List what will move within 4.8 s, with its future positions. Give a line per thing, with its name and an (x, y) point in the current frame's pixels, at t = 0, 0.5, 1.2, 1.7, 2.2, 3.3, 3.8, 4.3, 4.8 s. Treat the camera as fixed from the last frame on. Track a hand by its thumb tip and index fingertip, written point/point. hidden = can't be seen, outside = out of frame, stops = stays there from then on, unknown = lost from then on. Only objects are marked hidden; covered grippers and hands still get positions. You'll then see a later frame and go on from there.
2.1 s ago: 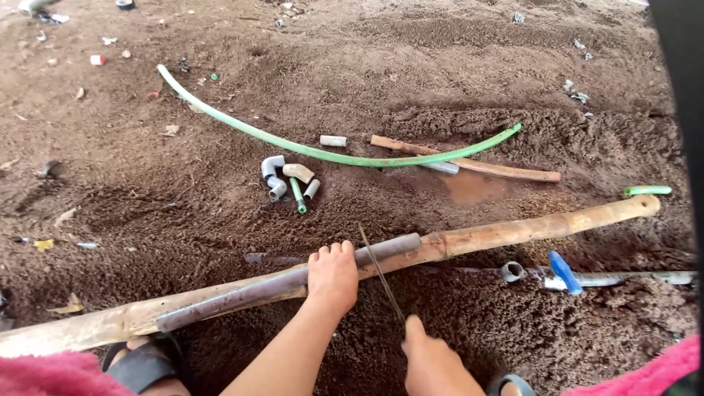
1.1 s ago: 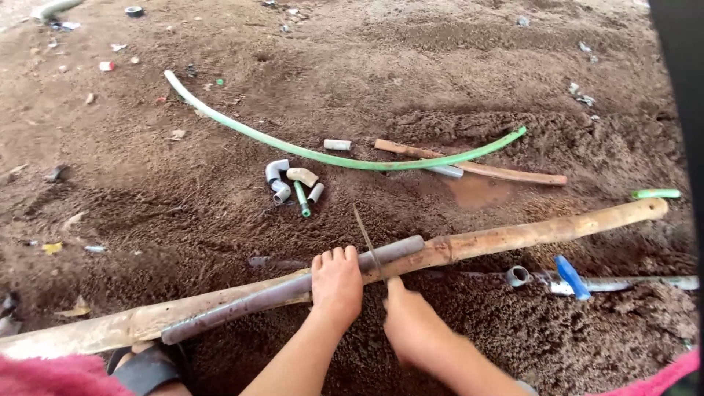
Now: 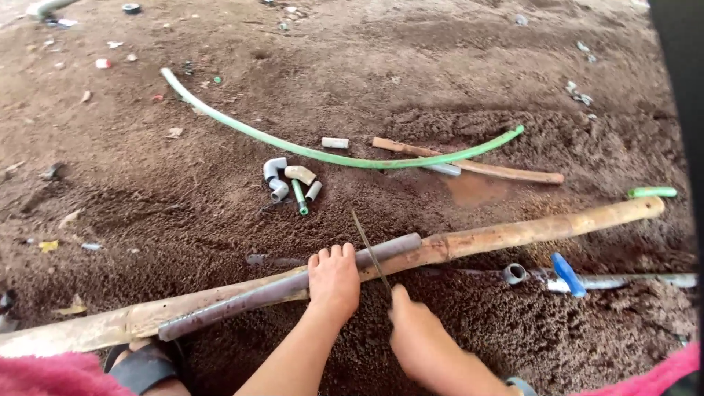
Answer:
long thin knife: (373, 255) (372, 248) (398, 284) (399, 289) (388, 273) (387, 277) (376, 257) (367, 239) (372, 252)
right hand: (403, 325)/(397, 309) (399, 311)/(393, 294) (435, 361)/(432, 353) (431, 363)/(436, 360) (424, 340)/(421, 337) (428, 357)/(417, 340) (401, 318)/(402, 313) (395, 296)/(392, 289) (401, 312)/(401, 308)

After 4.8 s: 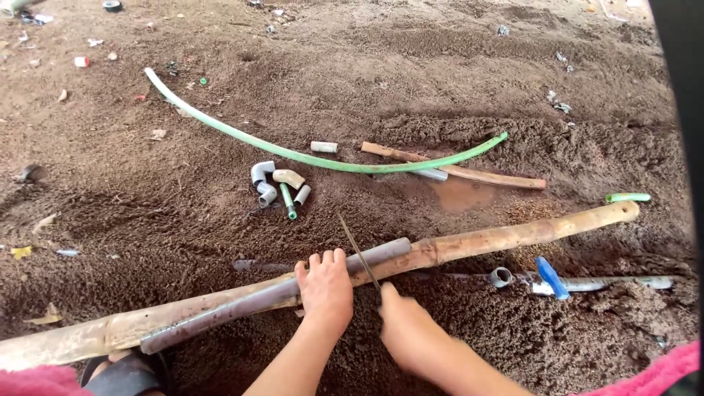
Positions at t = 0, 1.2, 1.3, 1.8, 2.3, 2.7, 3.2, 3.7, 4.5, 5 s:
long thin knife: (362, 259) (363, 278) (361, 264) (377, 285) (384, 287) (393, 274) (384, 282) (382, 284) (385, 285) (357, 249)
left hand: (333, 290)/(338, 262) (339, 285)/(340, 261) (337, 283)/(342, 263) (334, 282)/(334, 264) (333, 281)/(337, 273) (345, 267)/(340, 260) (340, 273)/(341, 256) (334, 279)/(335, 263) (330, 283)/(334, 268) (331, 285)/(335, 265)
right hand: (390, 320)/(390, 315) (393, 344)/(388, 335) (383, 322)/(386, 330) (406, 336)/(402, 359) (406, 340)/(402, 362) (411, 325)/(410, 348) (413, 337)/(418, 349) (413, 349)/(418, 344) (431, 359)/(418, 349) (389, 303)/(381, 298)

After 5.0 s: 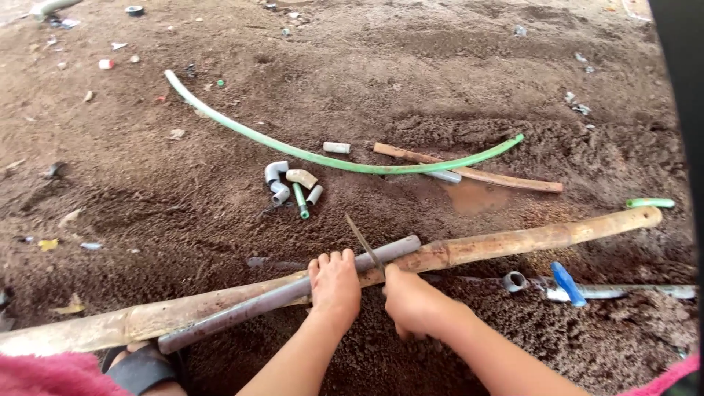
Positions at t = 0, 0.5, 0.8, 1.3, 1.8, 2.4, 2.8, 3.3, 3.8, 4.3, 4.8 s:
long thin knife: (368, 249) (390, 280) (366, 244) (367, 244) (428, 266) (385, 278) (387, 282) (373, 250) (368, 242) (372, 250) (390, 280)
right hand: (399, 303)/(391, 297) (416, 346)/(416, 343) (393, 296)/(389, 289) (396, 296)/(389, 292) (447, 326)/(448, 336) (415, 343)/(414, 338) (408, 345)/(411, 346) (395, 305)/(395, 289) (395, 299)/(388, 291) (400, 308)/(395, 296) (408, 336)/(410, 347)

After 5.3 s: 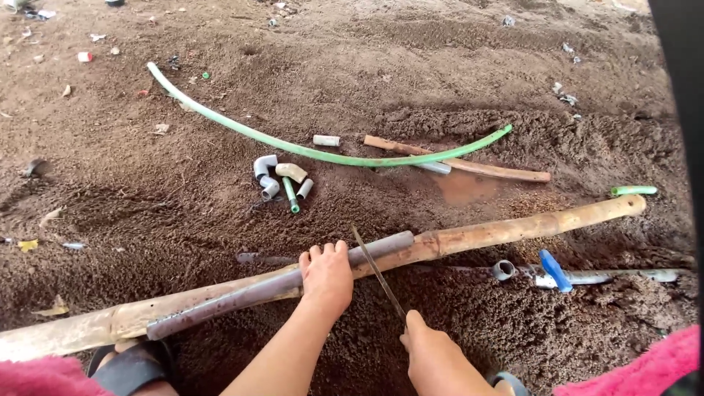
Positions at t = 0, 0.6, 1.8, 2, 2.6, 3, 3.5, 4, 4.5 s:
long thin knife: (382, 279) (381, 278) (385, 283) (362, 239) (359, 236) (372, 258) (383, 276) (372, 263) (360, 239)
right hand: (424, 356)/(408, 343) (421, 352)/(413, 344) (415, 346)/(420, 348) (386, 294)/(384, 288) (385, 292)/(380, 286) (395, 317)/(397, 320) (409, 343)/(414, 343) (392, 325)/(397, 325) (385, 295)/(381, 279)

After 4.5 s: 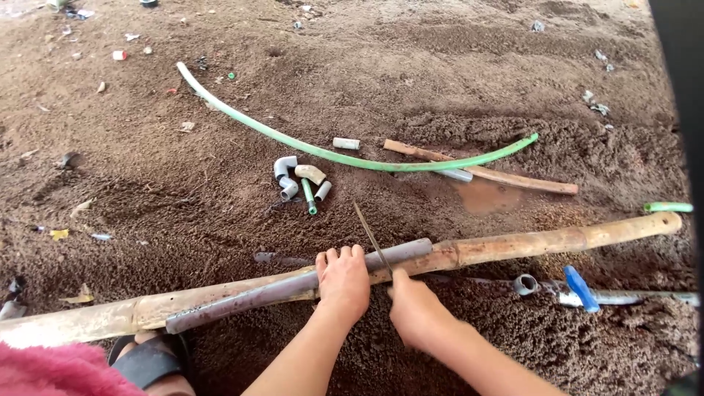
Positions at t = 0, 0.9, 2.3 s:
long thin knife: (375, 243) (390, 278) (408, 262)
right hand: (399, 302)/(395, 285) (412, 307)/(402, 297) (426, 320)/(426, 326)

